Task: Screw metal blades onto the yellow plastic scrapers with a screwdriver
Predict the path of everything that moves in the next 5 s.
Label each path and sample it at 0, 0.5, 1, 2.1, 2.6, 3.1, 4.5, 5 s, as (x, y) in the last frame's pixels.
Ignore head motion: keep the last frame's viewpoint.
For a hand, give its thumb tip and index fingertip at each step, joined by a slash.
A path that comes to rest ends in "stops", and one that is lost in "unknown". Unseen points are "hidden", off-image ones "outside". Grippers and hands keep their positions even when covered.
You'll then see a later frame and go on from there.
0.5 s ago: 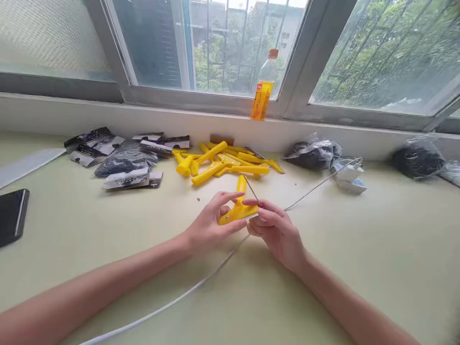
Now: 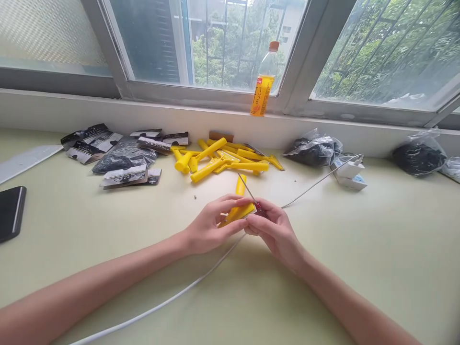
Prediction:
yellow plastic scraper with metal blade: (240, 206) (241, 204) (240, 204) (242, 210) (240, 211) (240, 216) stops
left hand: (247, 222)/(256, 204) (246, 221)/(257, 204) (243, 218)/(253, 206) (242, 222)/(251, 202) (245, 225)/(250, 204) (248, 227)/(253, 214) (246, 228)/(249, 218) (247, 225)/(254, 204)
right hand: (249, 216)/(241, 206) (252, 211)/(248, 209) stops

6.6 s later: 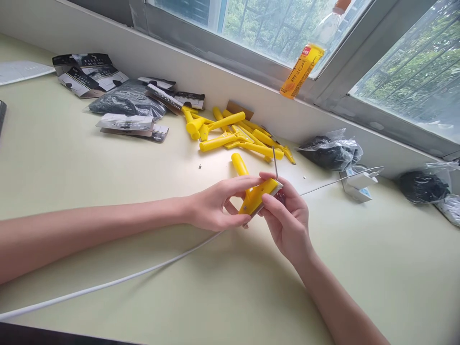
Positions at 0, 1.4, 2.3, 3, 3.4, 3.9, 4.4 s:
yellow plastic scraper with metal blade: (253, 196) (223, 153) (220, 166) (217, 167) (214, 171) stops
small screwdriver: (277, 182) (254, 198) (243, 205) (242, 207) (251, 205) (251, 204) (245, 202)
left hand: (250, 224)/(280, 183) (235, 165)/(239, 161) (244, 170)/(233, 166) (243, 167)/(231, 168) (242, 167)/(229, 167) (239, 166)/(223, 171) (238, 164)/(222, 170)
right hand: (266, 195)/(262, 175) (258, 209)/(253, 199) (249, 213)/(242, 213) (248, 215)/(241, 217) (259, 206)/(258, 230) (255, 214)/(251, 209) (253, 204)/(250, 218)

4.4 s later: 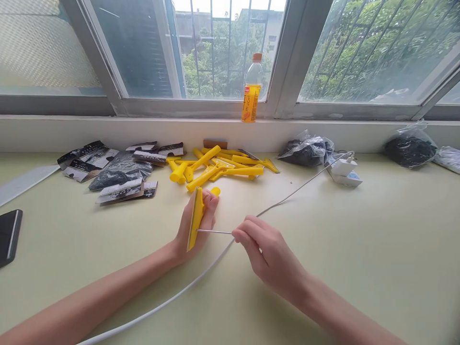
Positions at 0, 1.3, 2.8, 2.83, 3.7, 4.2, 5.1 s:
right hand: (239, 233)/(243, 247) (235, 235)/(242, 238) (235, 232)/(239, 238) (235, 232)/(239, 236) (237, 232)/(240, 235) (236, 233)/(232, 229) (239, 230)/(237, 227)

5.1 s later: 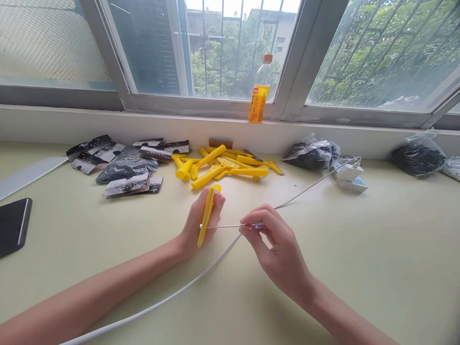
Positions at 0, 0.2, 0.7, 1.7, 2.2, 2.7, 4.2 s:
right hand: (245, 228)/(242, 226) (244, 229)/(246, 239) (246, 230)/(249, 243) (246, 230)/(243, 229) (241, 232)/(241, 225) (245, 226)/(245, 236) (242, 231)/(243, 228)

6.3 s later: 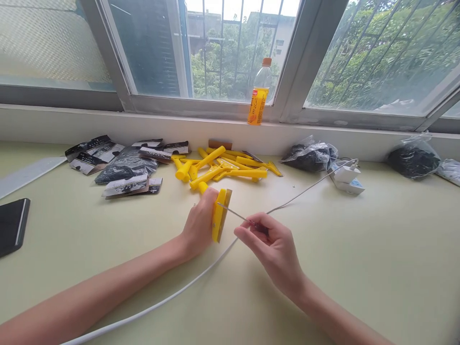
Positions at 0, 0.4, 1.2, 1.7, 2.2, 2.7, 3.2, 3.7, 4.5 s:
yellow plastic scraper with metal blade: (218, 210) (223, 217) (224, 229) (221, 235) (222, 235) (223, 237) (243, 216) (250, 210) (241, 205)
small screwdriver: (246, 220) (233, 232) (251, 216) (244, 222) (246, 224) (245, 226) (266, 207) (266, 200) (252, 205)
left hand: (222, 211)/(217, 208) (232, 221)/(226, 213) (235, 227)/(231, 225) (235, 227)/(233, 231) (234, 231)/(233, 230) (238, 237)/(240, 229) (241, 237)/(252, 212) (248, 238)/(250, 210) (238, 217)/(245, 202)
right hand: (236, 230)/(243, 234) (227, 238)/(232, 243) (244, 228)/(241, 215) (235, 237)/(235, 227) (237, 234)/(236, 221) (238, 237)/(232, 226) (256, 213)/(251, 207) (263, 206)/(255, 205) (247, 210)/(248, 207)

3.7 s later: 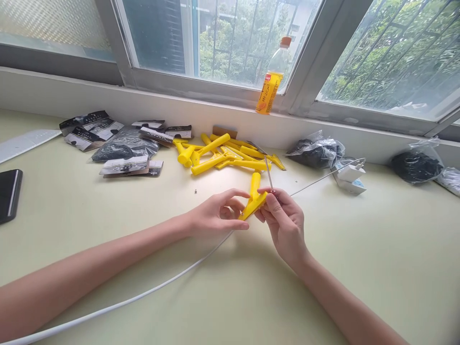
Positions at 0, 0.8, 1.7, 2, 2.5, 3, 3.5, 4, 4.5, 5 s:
yellow plastic scraper with metal blade: (254, 199) (245, 194) (246, 193) (246, 199) (243, 201) (241, 199) (237, 194) (233, 187) (215, 171) (215, 171)
small screwdriver: (272, 190) (255, 195) (252, 196) (251, 198) (245, 198) (245, 196) (244, 194) (250, 197) (255, 197) (253, 200)
left hand: (250, 227)/(252, 200) (241, 205)/(248, 192) (242, 204)/(242, 192) (241, 203)/(233, 196) (239, 201)/(230, 187) (239, 197)/(231, 187) (235, 192)/(221, 184) (233, 192)/(222, 174) (225, 187)/(209, 179) (227, 187)/(221, 186)
right hand: (269, 196)/(260, 195) (251, 199)/(250, 196) (247, 198)/(248, 192) (245, 201)/(245, 197) (247, 207)/(240, 198) (243, 204)/(241, 198) (251, 199)/(244, 202) (252, 199)/(246, 203) stops

